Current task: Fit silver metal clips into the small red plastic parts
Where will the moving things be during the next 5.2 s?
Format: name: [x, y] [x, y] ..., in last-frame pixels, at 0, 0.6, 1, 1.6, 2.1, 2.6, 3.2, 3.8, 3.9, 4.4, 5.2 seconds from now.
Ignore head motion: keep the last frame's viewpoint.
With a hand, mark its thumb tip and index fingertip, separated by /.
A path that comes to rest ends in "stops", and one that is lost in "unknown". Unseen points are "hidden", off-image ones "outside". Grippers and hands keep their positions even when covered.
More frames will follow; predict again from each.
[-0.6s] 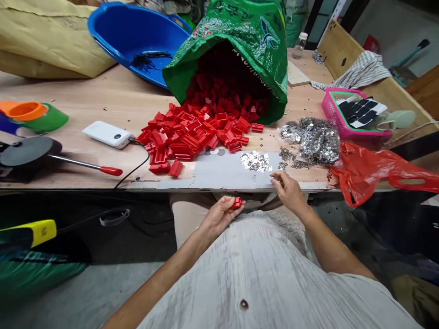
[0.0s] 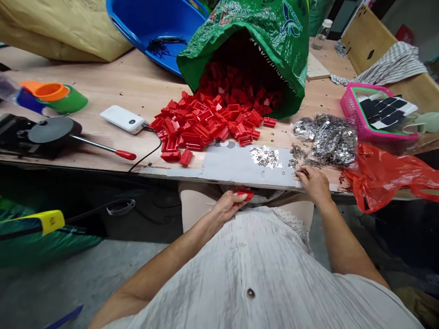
small red plastic part: [186, 158] [186, 158] [186, 157] [228, 173] [237, 181] [239, 182] [236, 182] [238, 184] [239, 184] [238, 185] [245, 192]
small yellow-handled pick tool: hidden hidden hidden [260, 169] [254, 177] [255, 179] [255, 179] [256, 180] [256, 180] [266, 175] [262, 183]
left hand: [248, 196]/[244, 188] [225, 184]/[223, 183] [188, 162]/[184, 160] [233, 181]/[226, 167] [237, 184]/[241, 176] [237, 185]/[243, 178] [239, 184]/[241, 176] [240, 187]/[244, 179] [241, 186]/[244, 179] [241, 188]/[242, 181] [247, 196]/[248, 189]
right hand: [299, 172]/[298, 172] [302, 172]/[304, 170] [302, 170]/[303, 168] [257, 172]/[255, 172] [248, 177]/[244, 178] [250, 178]/[243, 180] [250, 182]/[242, 180] [253, 181]/[247, 184] [252, 182]/[246, 185] [255, 178]/[250, 178] [251, 190]/[255, 186]

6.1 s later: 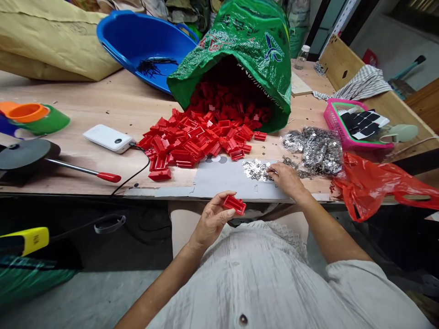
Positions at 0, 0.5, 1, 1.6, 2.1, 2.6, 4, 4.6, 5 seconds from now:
small red plastic part: [235, 205] [233, 200] [234, 193] [236, 193] [232, 190] [233, 190] [242, 204] hidden hidden
left hand: [235, 210]/[234, 195] [232, 204]/[232, 186] [236, 195]/[235, 178] [238, 197]/[237, 180] [239, 197]/[239, 184] [239, 197]/[240, 187] [238, 195]/[241, 200] [239, 206]/[239, 202] [226, 208]/[226, 207]
right hand: [270, 173]/[267, 174] [269, 170]/[267, 169] [246, 193]/[246, 195] [247, 201]/[245, 193] [248, 195]/[242, 192] [246, 195]/[241, 196] [252, 203]/[241, 197] [278, 183]/[274, 180] [273, 178]/[269, 177]

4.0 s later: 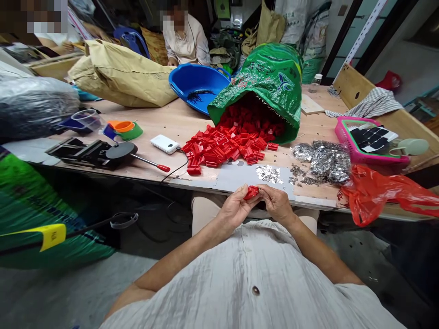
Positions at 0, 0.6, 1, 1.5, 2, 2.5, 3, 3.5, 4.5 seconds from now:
small red plastic part: [194, 170] [194, 170] [194, 170] [186, 170] [223, 181] [236, 182] [251, 184] [257, 188] [260, 198]
small yellow-handled pick tool: hidden hidden hidden hidden hidden [285, 178] [289, 177] [272, 190] [272, 191]
left hand: [249, 184]/[251, 188] [250, 203]/[250, 200] [239, 199]/[239, 199] [193, 174]/[194, 169] [223, 177]/[223, 174] [242, 185]/[236, 181] [257, 188]/[254, 181] [260, 192]/[262, 186] [263, 199]/[264, 196]
right hand: [259, 192]/[251, 187] [285, 185]/[282, 183] [281, 180]/[278, 179] [284, 181]/[285, 181] [282, 180]/[280, 178] [282, 179]/[280, 179] [280, 178]/[280, 179] [266, 189]/[263, 190] [262, 195]/[267, 194]

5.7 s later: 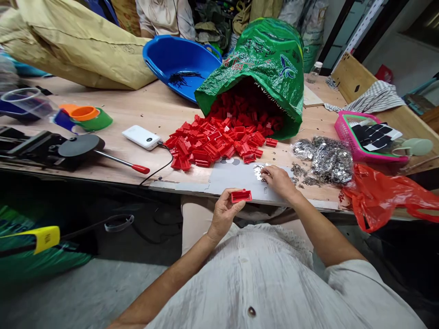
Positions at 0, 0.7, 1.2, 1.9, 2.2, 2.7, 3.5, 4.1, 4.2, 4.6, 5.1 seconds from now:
small red plastic part: [241, 196] [239, 194] [239, 192] [242, 191] [244, 193] [245, 193] [244, 192] [246, 191] [246, 191] [248, 193] [251, 196]
small yellow-handled pick tool: hidden hidden hidden [266, 177] [262, 186] [264, 187] [267, 187] [266, 192] [265, 193] [264, 196] [266, 196]
left hand: [245, 201]/[241, 193] [244, 199]/[241, 187] [243, 197]/[239, 182] [249, 195]/[242, 185] [252, 198]/[247, 189] [252, 197]/[248, 189] [251, 198]/[244, 188] [249, 197]/[247, 180] [249, 197]/[247, 179] [249, 199]/[249, 182] [254, 204]/[252, 189]
right hand: [263, 175]/[260, 175] [260, 170]/[258, 171] [257, 173]/[256, 173] [254, 181]/[255, 179] [251, 188]/[249, 186] [252, 188]/[253, 189] [255, 188]/[255, 188] [258, 198]/[253, 200] [259, 199]/[252, 201] [256, 201]/[254, 198] [255, 201]/[257, 196]

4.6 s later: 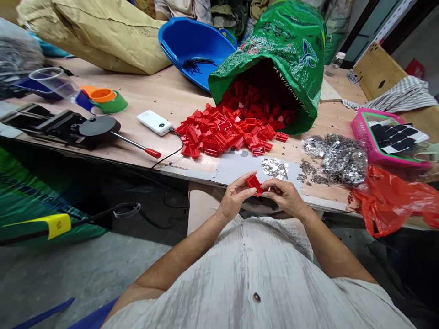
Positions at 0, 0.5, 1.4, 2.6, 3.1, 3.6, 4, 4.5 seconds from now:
small red plastic part: [255, 185] [257, 188] [252, 182] [254, 188] [256, 196] hidden hidden hidden
left hand: [256, 190]/[257, 174] [260, 196]/[259, 181] [255, 190]/[260, 181] [251, 182]/[253, 186] [255, 190]/[254, 194] [255, 200]/[252, 199] [259, 171]/[260, 165] [256, 157]/[258, 150]
right hand: [263, 193]/[261, 190] [261, 193]/[264, 189] [263, 190]/[258, 190] [262, 195]/[255, 183] [273, 190]/[265, 186] [294, 182]/[292, 181] [289, 177]/[287, 176] [292, 176]/[286, 171]

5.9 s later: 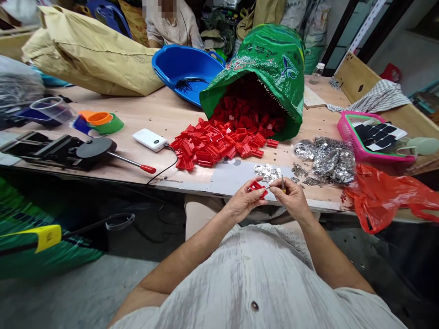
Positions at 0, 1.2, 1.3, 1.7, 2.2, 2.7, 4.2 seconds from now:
small red plastic part: [257, 188] [255, 194] [255, 195] [257, 198] [257, 206] [253, 204] [255, 193]
small yellow-handled pick tool: [283, 186] [279, 194] [284, 191] [276, 193] [272, 201] [277, 194] [272, 197]
left hand: [266, 192]/[263, 178] [261, 197]/[258, 190] [261, 197]/[258, 191] [264, 200]/[262, 194] [263, 210]/[263, 202] [260, 212]/[255, 203] [257, 197]/[258, 183]
right hand: [271, 188]/[271, 188] [269, 193]/[262, 191] [271, 191]/[267, 190] [265, 195]/[268, 195] [262, 203]/[267, 201] [269, 197]/[268, 194] [261, 202]/[262, 200]

